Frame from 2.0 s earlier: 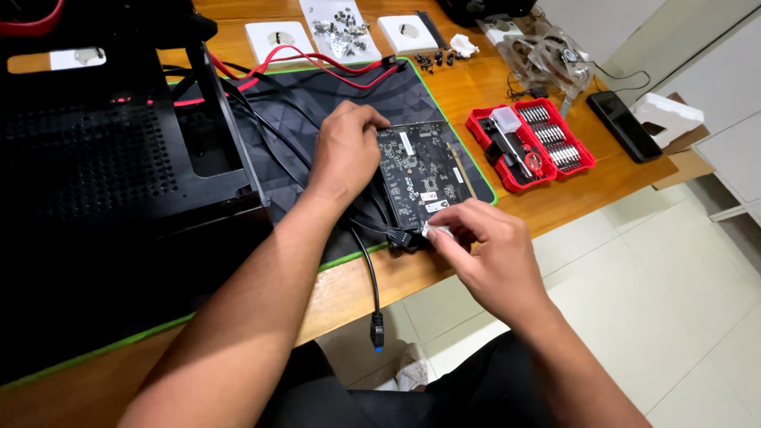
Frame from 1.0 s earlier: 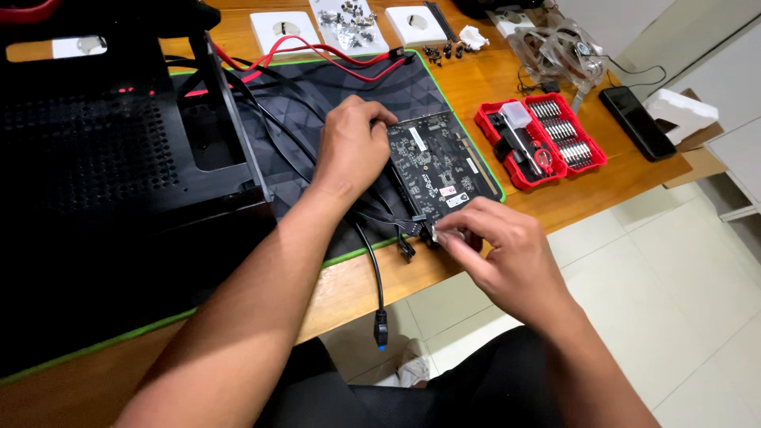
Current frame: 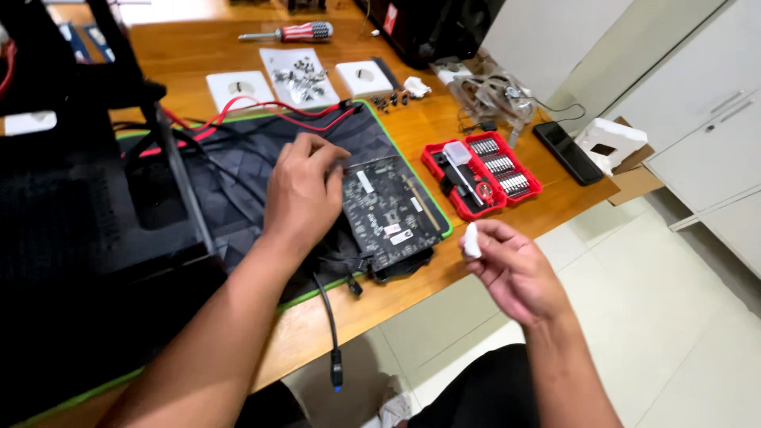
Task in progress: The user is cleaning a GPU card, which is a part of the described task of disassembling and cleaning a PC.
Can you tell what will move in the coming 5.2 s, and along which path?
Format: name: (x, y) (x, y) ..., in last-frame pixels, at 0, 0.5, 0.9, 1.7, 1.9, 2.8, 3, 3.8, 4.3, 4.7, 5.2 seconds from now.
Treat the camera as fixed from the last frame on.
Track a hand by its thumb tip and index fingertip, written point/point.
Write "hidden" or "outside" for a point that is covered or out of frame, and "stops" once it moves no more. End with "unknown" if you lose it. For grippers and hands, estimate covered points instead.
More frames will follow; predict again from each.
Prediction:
black graphics card: (389, 214) (418, 194) stops
white cleaning tissue: (471, 241) (461, 244) (471, 258) (453, 251) (455, 246) (459, 240) (465, 236) (454, 250) (463, 258) (475, 259) (466, 251)
left hand: (336, 168)/(346, 161) (463, 257)/(459, 242) (465, 249)/(467, 246) (446, 240)/(442, 254) (457, 259)/(446, 254) (452, 243)/(446, 247) (461, 250)/(447, 242) (446, 240)/(439, 229) (462, 262)/(454, 257) (469, 264)/(464, 238) (475, 261)/(469, 247)
right hand: (479, 237)/(469, 224) (463, 258)/(465, 234) (467, 274)/(479, 262) (454, 274)/(464, 253) (460, 267)/(463, 253) (468, 254)/(470, 242) (463, 258)/(479, 246) (458, 265)/(454, 254) (463, 266)/(456, 254) (478, 259)/(465, 254) (461, 273)/(454, 242)

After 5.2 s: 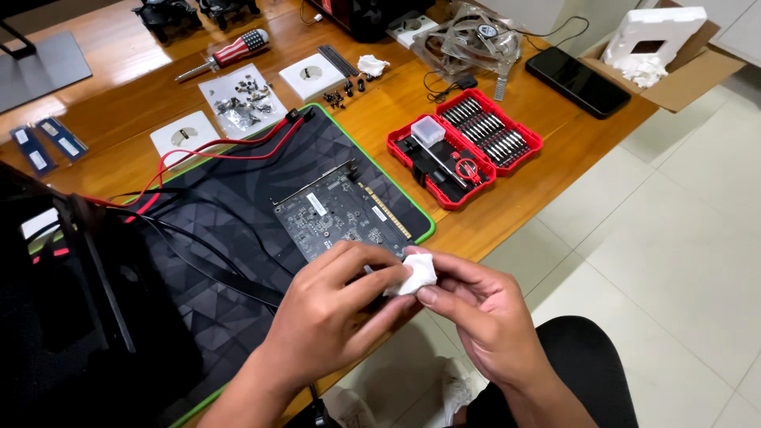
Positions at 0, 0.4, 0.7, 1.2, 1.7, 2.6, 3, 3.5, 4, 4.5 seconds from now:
white cleaning tissue: (416, 273) (410, 279) (411, 280) (409, 283) (398, 281) (401, 272) (408, 263) (403, 294) (445, 246) (439, 245)
left hand: (413, 296)/(405, 277) (412, 306)/(401, 278) (411, 302)/(414, 279) (415, 312)/(411, 281) (357, 251)/(360, 269) (394, 281)/(399, 263) (394, 283)/(406, 251) (389, 280)/(380, 292) (403, 301)/(360, 207) (372, 249)/(364, 220)
right hand: (423, 295)/(413, 256) (427, 294)/(447, 261) (431, 288)/(427, 267) (429, 288)/(426, 268) (448, 285)/(442, 253) (412, 293)/(409, 260) (416, 285)/(417, 266) (408, 302)/(409, 283) (456, 242)/(459, 231) (452, 245)/(455, 226)

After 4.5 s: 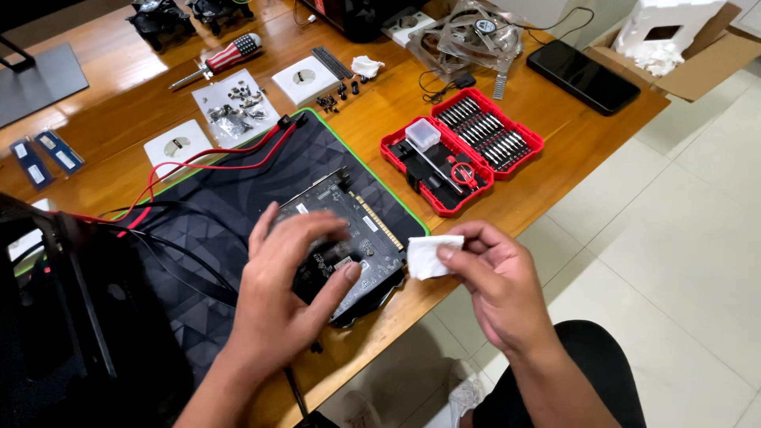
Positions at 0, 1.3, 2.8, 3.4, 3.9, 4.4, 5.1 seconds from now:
white cleaning tissue: (430, 256) (413, 243) (413, 254) (399, 255) (390, 242) (368, 209) (374, 211)
left hand: (354, 266)/(345, 235) (372, 314)/(316, 194) (359, 309)/(316, 195) stops
right hand: (443, 255)/(446, 235) (403, 229)/(414, 230) (404, 241)/(406, 232) (390, 254)/(384, 252) (378, 244)/(370, 224) (357, 208)/(349, 195) (364, 202)/(365, 199)

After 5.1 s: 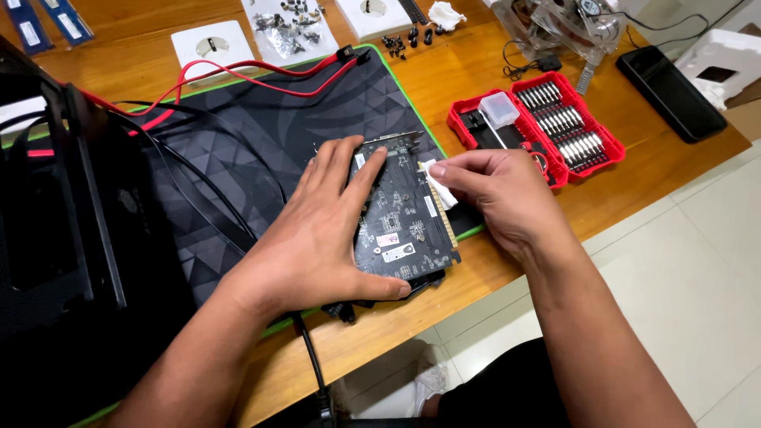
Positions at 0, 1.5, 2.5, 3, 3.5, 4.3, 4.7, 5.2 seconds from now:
white cleaning tissue: (439, 184) (440, 185) (444, 170) (436, 174) (441, 171) (438, 174) (446, 172) (452, 184)
left hand: (407, 292)/(383, 150) (409, 289)/(383, 149) (406, 296)/(376, 156) (405, 295)/(376, 156) (406, 297)/(375, 158) stops
right hand: (432, 172)/(431, 169) (426, 164)/(425, 174) (440, 160)/(441, 161) (420, 165)/(427, 171) (428, 156)/(432, 163) (425, 164)/(431, 166) (437, 154)/(442, 161) (445, 171)/(446, 179)

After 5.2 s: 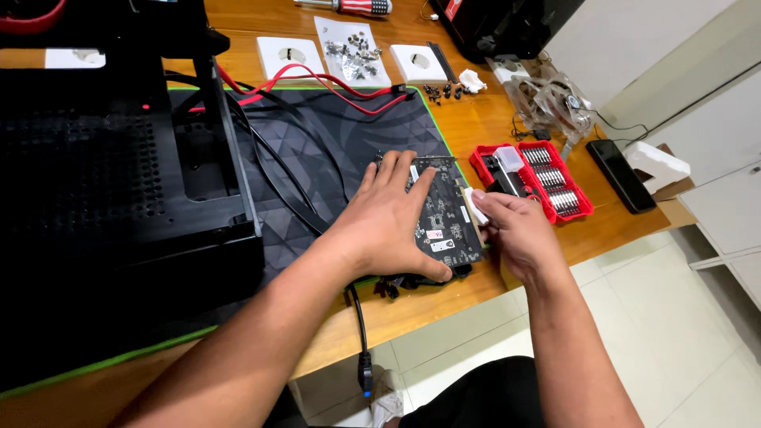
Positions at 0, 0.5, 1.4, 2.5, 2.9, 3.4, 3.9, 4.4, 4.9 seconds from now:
right hand: (472, 193)/(468, 202) (474, 195)/(467, 201) (469, 192)/(472, 198) (461, 198)/(464, 203) (461, 196)/(462, 201) (464, 182)/(460, 188) (469, 185)/(467, 191) (473, 191)/(469, 196) (472, 198)/(473, 205)

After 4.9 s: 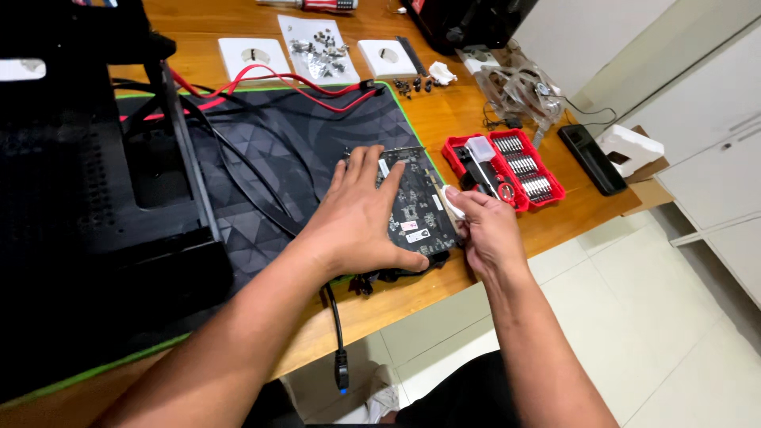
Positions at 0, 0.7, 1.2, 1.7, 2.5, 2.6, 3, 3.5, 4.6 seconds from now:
right hand: (444, 190)/(445, 197) (449, 196)/(448, 202) (451, 203)/(446, 204) (459, 195)/(451, 202) (442, 208)/(442, 213) (441, 207)/(442, 212) (450, 198)/(449, 206) (453, 201)/(450, 206) (439, 201)/(438, 206)

